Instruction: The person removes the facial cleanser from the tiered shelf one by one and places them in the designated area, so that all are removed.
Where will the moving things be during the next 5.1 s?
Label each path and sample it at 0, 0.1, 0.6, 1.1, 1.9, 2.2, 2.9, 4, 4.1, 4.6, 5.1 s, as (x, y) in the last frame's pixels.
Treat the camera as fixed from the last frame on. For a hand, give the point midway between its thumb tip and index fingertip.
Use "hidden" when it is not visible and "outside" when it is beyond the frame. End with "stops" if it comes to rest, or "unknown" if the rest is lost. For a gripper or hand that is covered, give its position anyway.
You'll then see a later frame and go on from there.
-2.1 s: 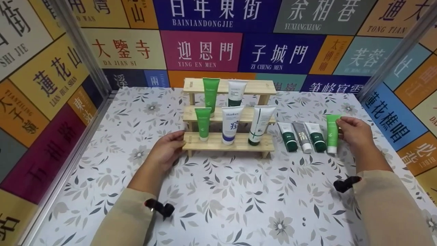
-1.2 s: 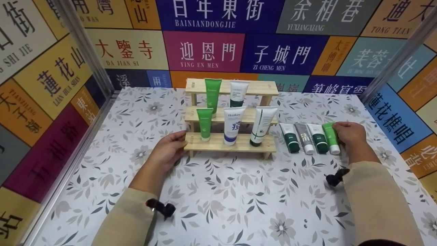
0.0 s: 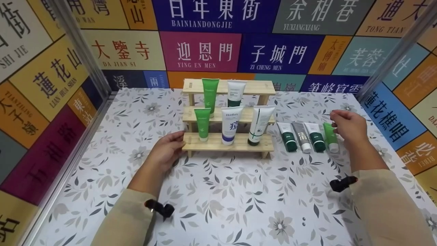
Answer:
white and dark green tube: (236, 94) (236, 94) (236, 94) (236, 94) (236, 94) (236, 94) (236, 94) (260, 93) (266, 93) (287, 104) (293, 127)
right hand: (334, 109) (331, 107) (317, 101) (304, 98) (273, 83) (264, 79) (248, 80) (274, 77) (279, 77) (303, 86) (308, 110)

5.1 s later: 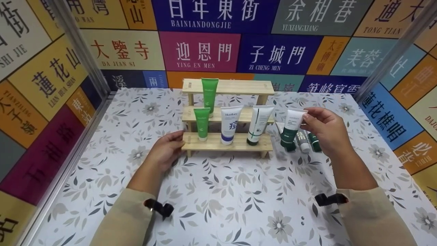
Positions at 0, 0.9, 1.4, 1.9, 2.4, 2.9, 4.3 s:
white and dark green tube: (292, 127) (290, 157) (290, 163) (288, 167) (289, 168) (291, 173) (291, 173)
right hand: (306, 110) (299, 135) (296, 142) (295, 145) (296, 148) (298, 149) (299, 127)

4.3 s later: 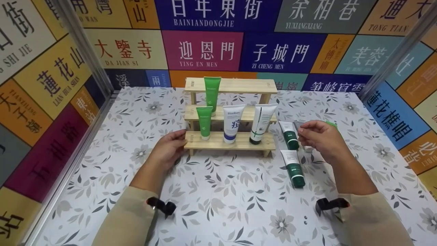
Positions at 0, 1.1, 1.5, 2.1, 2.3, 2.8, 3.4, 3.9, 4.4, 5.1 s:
light green tube with white cap: (212, 94) (212, 94) (212, 94) (212, 94) (212, 94) (215, 94) (247, 86) (287, 91) (307, 113) (315, 134)
right hand: (302, 126) (276, 81) (251, 72) (226, 75) (223, 79) (226, 79) (260, 71) (300, 75) (323, 96) (329, 118)

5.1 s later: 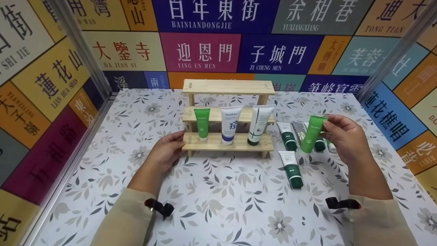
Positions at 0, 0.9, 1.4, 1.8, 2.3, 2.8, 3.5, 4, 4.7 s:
light green tube with white cap: (313, 135) (308, 157) (307, 166) (306, 170) stops
right hand: (326, 118) (317, 137) (313, 145) (312, 147) (312, 151) (312, 152) (312, 145) (296, 133) (281, 119)

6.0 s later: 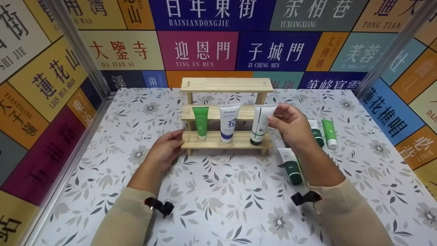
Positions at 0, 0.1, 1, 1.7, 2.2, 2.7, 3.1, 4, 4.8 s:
white tube with green cross lines: (262, 124) (265, 126) (309, 134) (334, 144) (330, 158) (330, 166) (328, 169) stops
right hand: (274, 110) (278, 111) (325, 121) (347, 126) (339, 138) (337, 146) (334, 150) (331, 153) (325, 140)

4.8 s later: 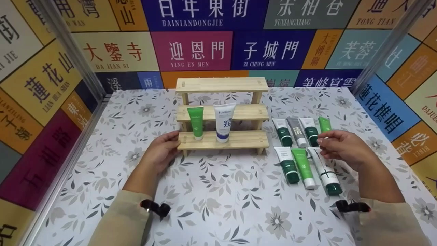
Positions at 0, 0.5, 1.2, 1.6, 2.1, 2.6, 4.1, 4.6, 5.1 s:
white tube with blue lettering: (224, 123) (224, 123) (224, 123) (224, 123) (224, 123) (224, 123) (287, 128) (322, 129) (349, 135)
right hand: (321, 138) (294, 127) (255, 118) (245, 113) (239, 110) (236, 109) (302, 113) (339, 116) (368, 119)

